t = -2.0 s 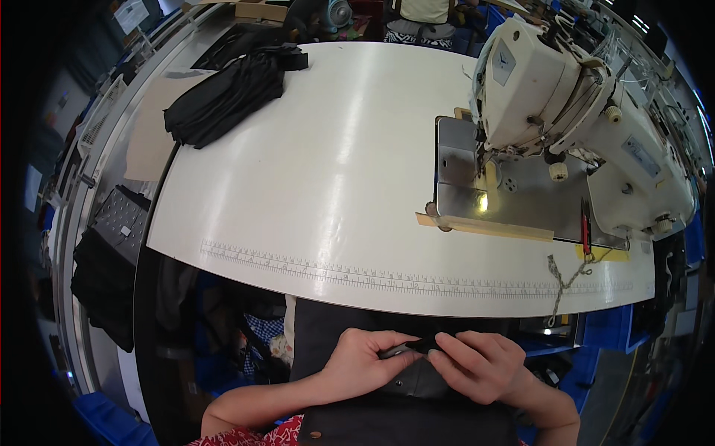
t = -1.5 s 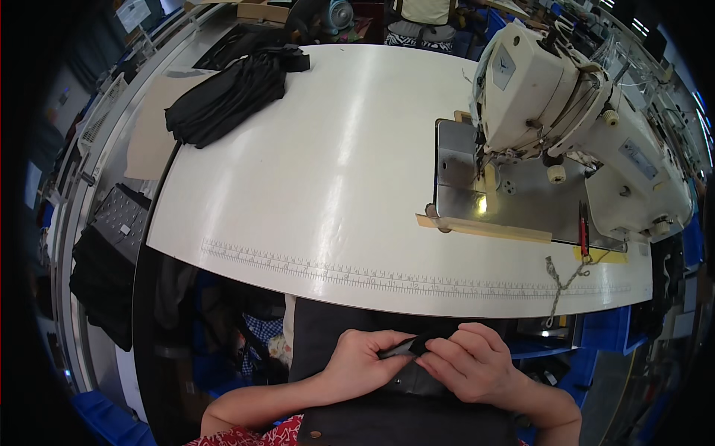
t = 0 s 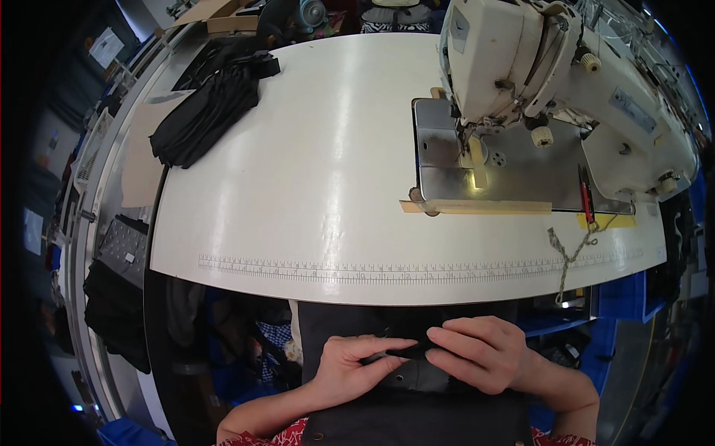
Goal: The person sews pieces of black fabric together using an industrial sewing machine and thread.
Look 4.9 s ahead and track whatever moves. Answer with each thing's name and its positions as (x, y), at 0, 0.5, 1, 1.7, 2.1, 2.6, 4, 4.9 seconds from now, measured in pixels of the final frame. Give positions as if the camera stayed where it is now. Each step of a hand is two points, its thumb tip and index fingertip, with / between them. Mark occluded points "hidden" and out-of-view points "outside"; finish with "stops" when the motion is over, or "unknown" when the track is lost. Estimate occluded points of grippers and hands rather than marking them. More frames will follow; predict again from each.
black and grey fabric panel with eyelets: (411, 368) (412, 368) (412, 369) (413, 368) (415, 369) (419, 370) (359, 229) (389, 189)
left hand: (401, 362)/(413, 340) (407, 359)/(415, 340) (408, 359)/(415, 340) (407, 361)/(415, 340) (409, 364)/(419, 340) (411, 359)/(419, 338) (416, 171)/(417, 162) (438, 145)/(452, 128)
right hand: (448, 356)/(437, 350) (435, 355)/(439, 343) (437, 357)/(436, 338) (450, 357)/(438, 352) (443, 350)/(442, 344) (438, 361)/(428, 328) (441, 208)/(435, 220) (460, 187)/(466, 208)

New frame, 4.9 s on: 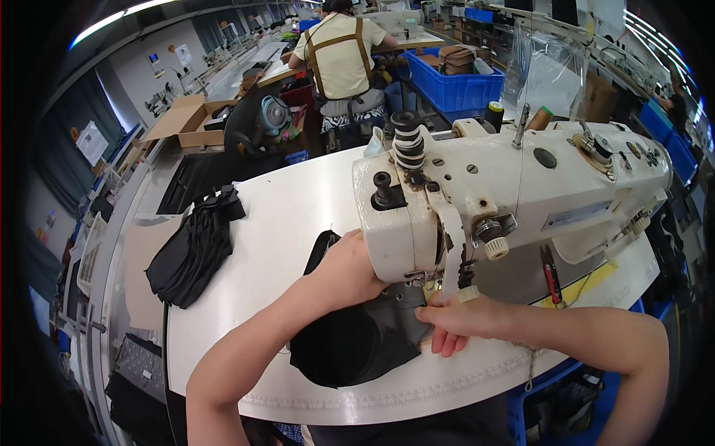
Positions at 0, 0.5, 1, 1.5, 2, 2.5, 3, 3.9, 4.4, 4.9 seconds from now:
black and grey fabric panel with eyelets: (355, 329) (337, 305) (336, 303) (332, 305) (334, 305) (334, 305) (336, 306) (333, 306) (342, 307) (335, 312)
left hand: (392, 282)/(403, 261) (404, 315)/(411, 296) (401, 316)/(416, 292) (402, 317)/(416, 292) (400, 318)/(416, 291) (400, 319)/(418, 290) (397, 323)/(413, 300) (407, 322)/(413, 303) (395, 330)/(398, 305) (407, 319)/(406, 301)
right hand: (420, 312)/(430, 326) (418, 310)/(431, 331) (417, 313)/(432, 334) (418, 314)/(432, 337) (416, 314)/(430, 337) (417, 313)/(432, 337) (420, 315)/(431, 337) (431, 329)/(430, 315) (428, 324)/(425, 311) (446, 311)/(440, 301)

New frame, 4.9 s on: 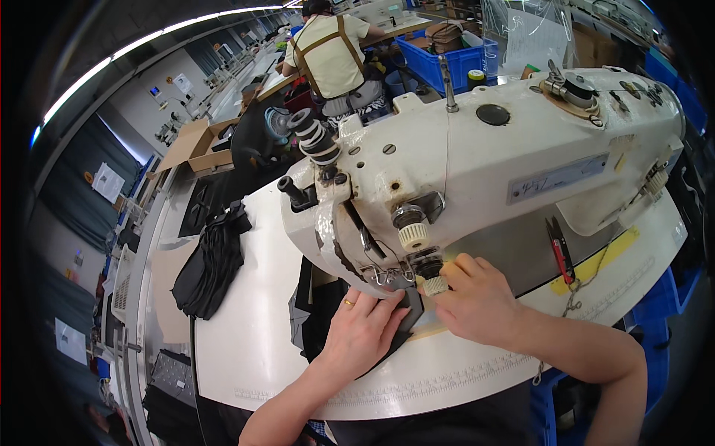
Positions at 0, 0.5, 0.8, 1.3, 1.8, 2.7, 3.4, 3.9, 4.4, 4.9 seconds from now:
black and grey fabric panel with eyelets: (330, 310) (322, 310) (320, 311) (318, 319) (318, 318) (323, 307) (334, 297) (335, 290) (329, 308) (327, 317)
left hand: (404, 312)/(400, 294) (412, 305)/(394, 292) (402, 304)/(395, 286) (394, 315)/(406, 300) (393, 318)/(406, 299) (405, 312)/(406, 289) (413, 314)/(412, 295) (419, 316)/(408, 290) (404, 298)/(397, 290) (395, 297)/(393, 292)
right hand: (444, 301)/(436, 291) (440, 304)/(427, 290) (442, 308)/(425, 293) (443, 315)/(422, 302) (441, 317)/(424, 305) (447, 309)/(439, 296) (447, 299)/(422, 288) (445, 296)/(436, 286) (444, 295)/(440, 291) (444, 296)/(435, 288)

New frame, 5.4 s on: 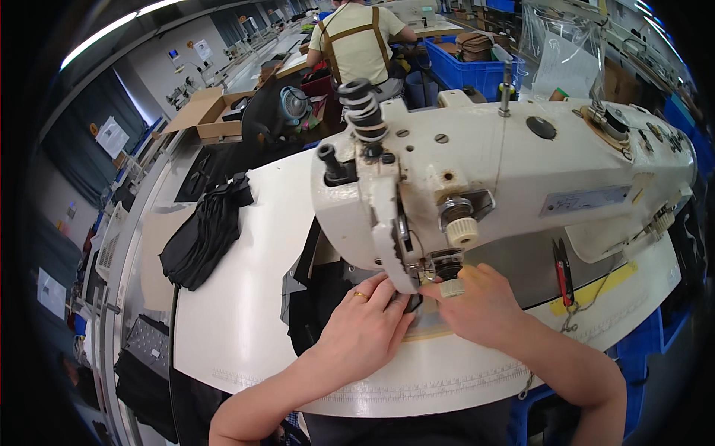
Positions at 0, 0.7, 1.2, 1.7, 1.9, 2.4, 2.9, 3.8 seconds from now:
black and grey fabric panel with eyelets: (324, 292) (335, 278) (338, 279) (337, 277) (335, 280) (328, 266) (329, 258) (337, 260)
left hand: (413, 319)/(405, 289) (416, 320)/(411, 293) (417, 320)/(413, 295) (410, 317)/(412, 293) (399, 326)/(410, 302) (392, 314)/(406, 287) (394, 301)/(406, 278) (395, 304)/(407, 278)

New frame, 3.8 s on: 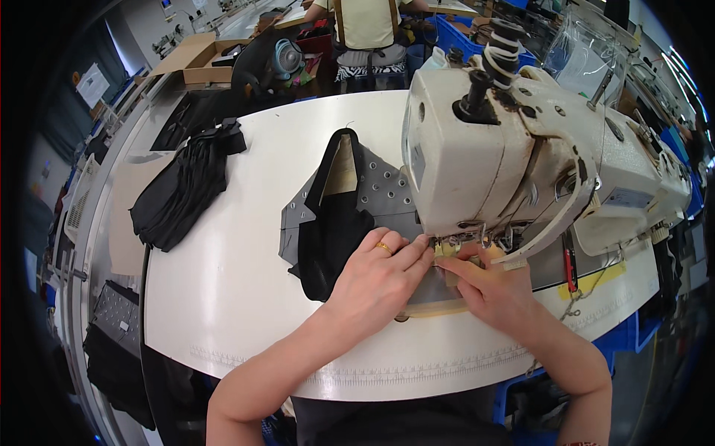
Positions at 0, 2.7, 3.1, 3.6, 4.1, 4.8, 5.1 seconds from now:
black and grey fabric panel with eyelets: (346, 223) (367, 258) (372, 259) (328, 326) stops
black lining fabric piece: hidden (180, 184) (113, 180) (318, 385) (319, 431) (317, 429) (324, 439)
left hand: (410, 276)/(425, 249) (187, 174)/(184, 169) (103, 192)/(108, 184) (293, 359)/(295, 352) (309, 395)/(308, 381) (285, 383)/(285, 371) (319, 401)/(297, 387)
right hand: (466, 276)/(448, 262) (460, 285)/(445, 281) (461, 290)/(447, 282) (311, 389)/(301, 335) (338, 417)/(332, 387) (335, 404)/(334, 387) (336, 406)/(333, 392)

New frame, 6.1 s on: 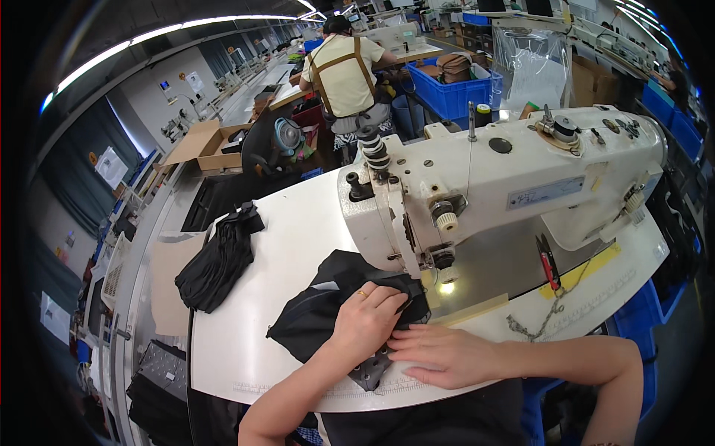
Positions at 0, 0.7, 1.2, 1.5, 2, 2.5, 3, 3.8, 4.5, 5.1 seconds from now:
black and grey fabric panel with eyelets: (372, 362) (382, 344) (379, 346) (374, 346) (374, 344) (375, 343) (371, 336) (372, 332) (308, 396) (259, 348)
black lining fabric piece: (330, 310) (329, 306) (328, 304) (327, 304) (325, 299) (329, 296) (325, 289) (327, 288) (308, 350) (314, 394)
left hand: (396, 311)/(406, 293) (394, 316)/(412, 294) (401, 314)/(412, 298) (402, 316)/(413, 297) (403, 303)/(412, 287) (403, 303)/(412, 288) (397, 298)/(406, 283) (403, 289)/(411, 274) (407, 402)/(404, 382) (288, 381)/(294, 351)
right hand: (407, 383)/(394, 352) (437, 347)/(422, 331) (437, 333)/(429, 316) (435, 331)/(430, 313) (433, 319)/(428, 305) (442, 315)/(431, 301) (439, 312)/(428, 295) (437, 309)/(427, 297) (314, 323)/(298, 293) (371, 426)/(332, 426)

